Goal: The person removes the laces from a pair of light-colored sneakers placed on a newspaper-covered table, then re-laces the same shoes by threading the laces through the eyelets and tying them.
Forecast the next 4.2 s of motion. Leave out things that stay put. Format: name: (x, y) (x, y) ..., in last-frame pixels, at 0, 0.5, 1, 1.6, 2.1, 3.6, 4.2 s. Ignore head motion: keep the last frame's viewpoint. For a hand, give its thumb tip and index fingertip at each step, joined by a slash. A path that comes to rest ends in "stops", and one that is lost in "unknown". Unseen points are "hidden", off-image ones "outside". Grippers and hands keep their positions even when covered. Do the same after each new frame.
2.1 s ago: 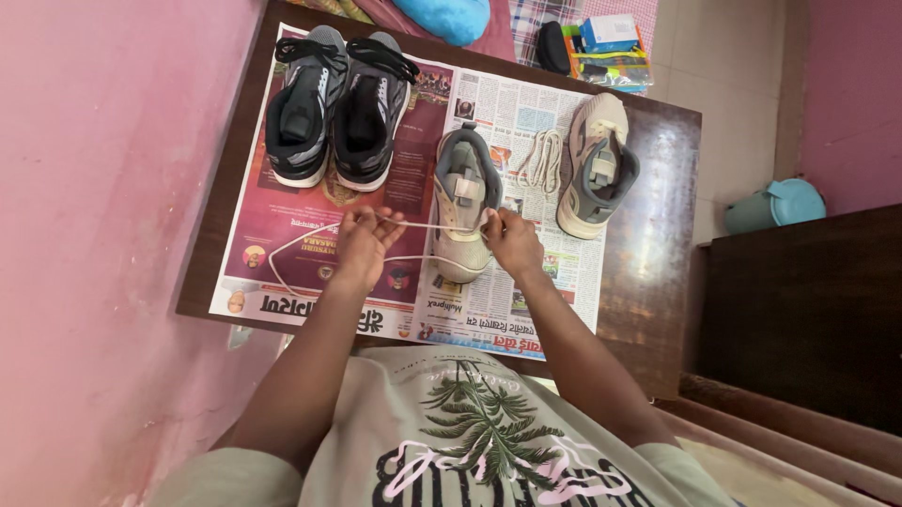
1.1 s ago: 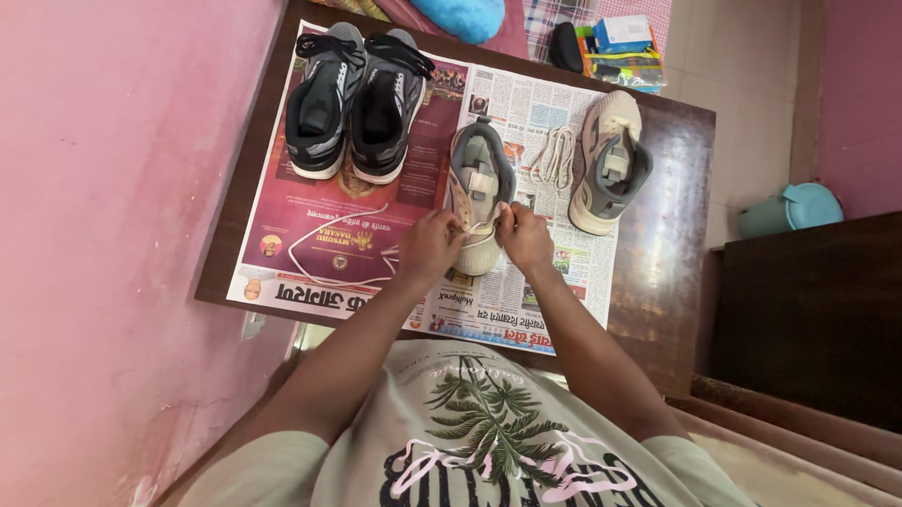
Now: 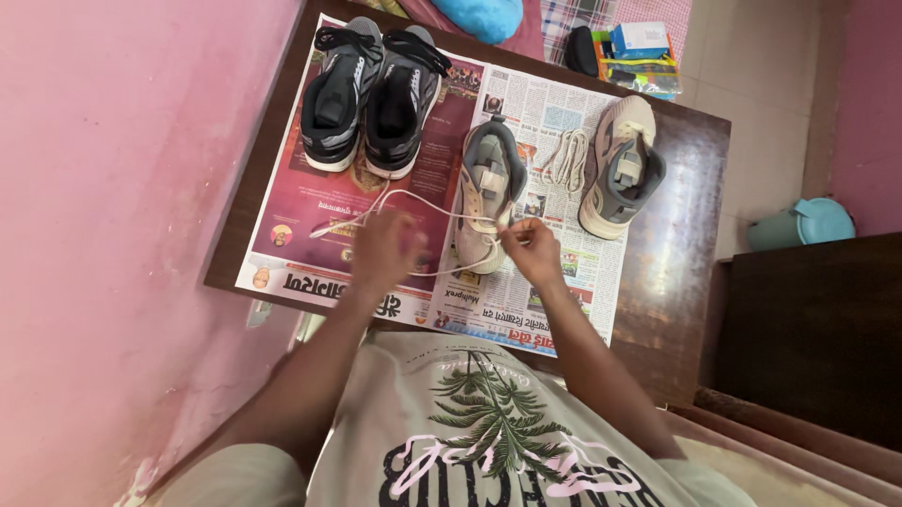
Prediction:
white shoelace: (409, 200) (410, 228) (386, 220) (393, 219) (450, 217) (513, 213) (503, 231)
left hand: (418, 237)/(406, 225) (401, 233)/(403, 238) (369, 231)/(378, 253) (391, 242)/(393, 241) (402, 250)/(404, 248) (431, 256)/(437, 249) (458, 270)/(459, 263)
right hand: (501, 229)/(511, 234) (503, 242)/(511, 232) (402, 280)/(409, 260) (484, 229)/(490, 210) (561, 144)/(556, 133) (566, 229)/(556, 229) (504, 273)/(494, 280)

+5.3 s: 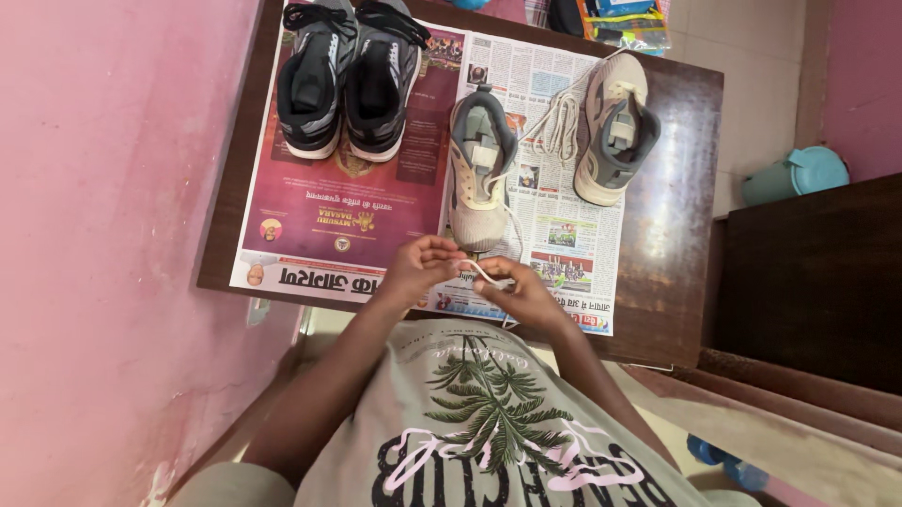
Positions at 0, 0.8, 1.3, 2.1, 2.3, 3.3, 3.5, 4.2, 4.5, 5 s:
white shoelace: (505, 218) (509, 216) (485, 220) (483, 204) (481, 204) (485, 196) (486, 197) (497, 172) (524, 147) (511, 167)
left hand: (457, 264)/(455, 247) (449, 246)/(458, 249) (461, 218)/(459, 214) (462, 205)/(457, 204) (465, 202)/(459, 189) (460, 196)/(468, 172) (481, 213)/(467, 181) (475, 207)/(467, 190) (479, 205)/(469, 188) (478, 192)/(472, 195)
right hand: (480, 288)/(479, 275) (473, 268)/(468, 257) (493, 210)/(486, 184) (489, 212)/(474, 192) (490, 208)/(472, 190) (488, 195)/(475, 182) (490, 195)/(478, 184) (527, 145)/(508, 141) (687, 39)/(675, 36) (533, 182)/(537, 178)

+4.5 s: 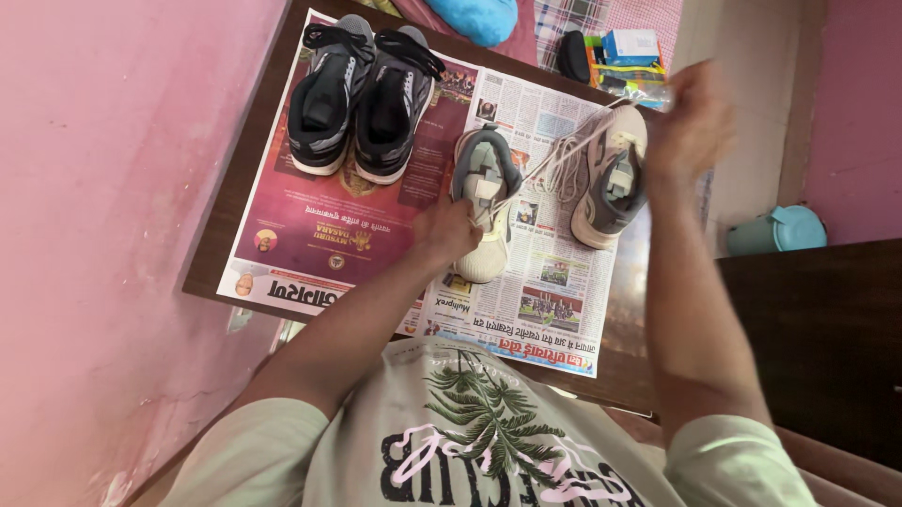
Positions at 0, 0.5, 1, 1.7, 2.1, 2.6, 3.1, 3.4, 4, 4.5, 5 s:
white shoelace: (527, 177) (513, 196) (512, 204) (497, 224) (487, 223) (451, 184) (503, 201) (484, 206) (493, 214) (489, 213) (476, 207)
left hand: (479, 231)/(470, 212) (479, 218)/(473, 220) (478, 220)/(479, 219) (473, 215)/(471, 214) (474, 172)/(470, 175) (390, 59)/(396, 68) (472, 195)/(473, 136) (471, 219)/(476, 214) (468, 229)/(469, 211) (472, 216)/(468, 203) (475, 190)/(468, 183)
right hand: (690, 90)/(679, 87) (533, 212)/(538, 208) (461, 263)/(501, 234) (496, 260)/(487, 262) (469, 271)/(477, 254) (460, 275)/(471, 253) (457, 274)/(478, 252) (458, 264)/(477, 234) (462, 266)/(461, 240) (465, 266)/(465, 238) (467, 267)/(459, 252)

